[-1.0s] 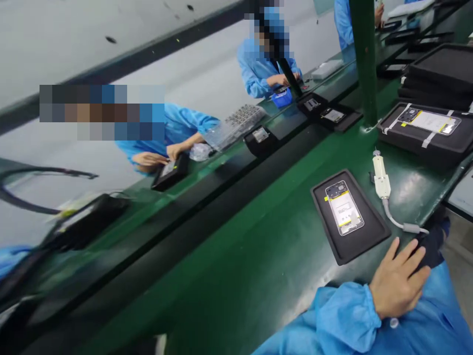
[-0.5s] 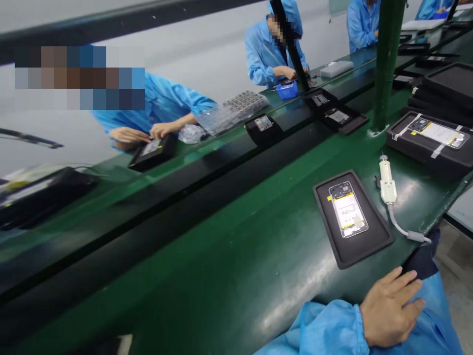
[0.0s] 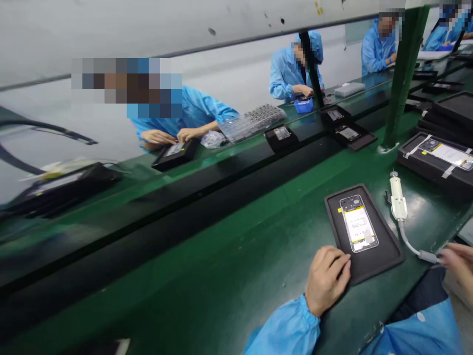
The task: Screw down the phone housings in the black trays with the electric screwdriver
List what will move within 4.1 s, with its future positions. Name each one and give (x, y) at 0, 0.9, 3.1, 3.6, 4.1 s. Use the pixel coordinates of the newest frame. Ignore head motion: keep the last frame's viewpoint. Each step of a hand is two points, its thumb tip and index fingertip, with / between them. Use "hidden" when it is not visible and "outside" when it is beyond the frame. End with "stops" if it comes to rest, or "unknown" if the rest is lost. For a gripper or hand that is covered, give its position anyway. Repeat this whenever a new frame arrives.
phone with white battery label and yellow tab: (349, 133) (349, 133) (349, 133) (349, 133) (335, 204)
black foam tray: (353, 136) (353, 136) (353, 136) (353, 136) (344, 216)
left hand: (347, 264)/(353, 259) (339, 246)/(332, 226) (315, 192)/(313, 187) unknown
right hand: (437, 249)/(436, 243) (365, 216)/(361, 211) unknown

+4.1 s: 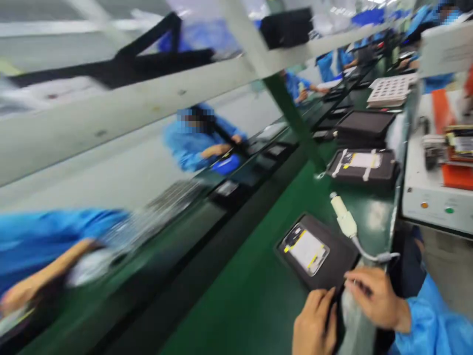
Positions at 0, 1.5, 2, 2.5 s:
black foam tray: (317, 256) hidden hidden (307, 264)

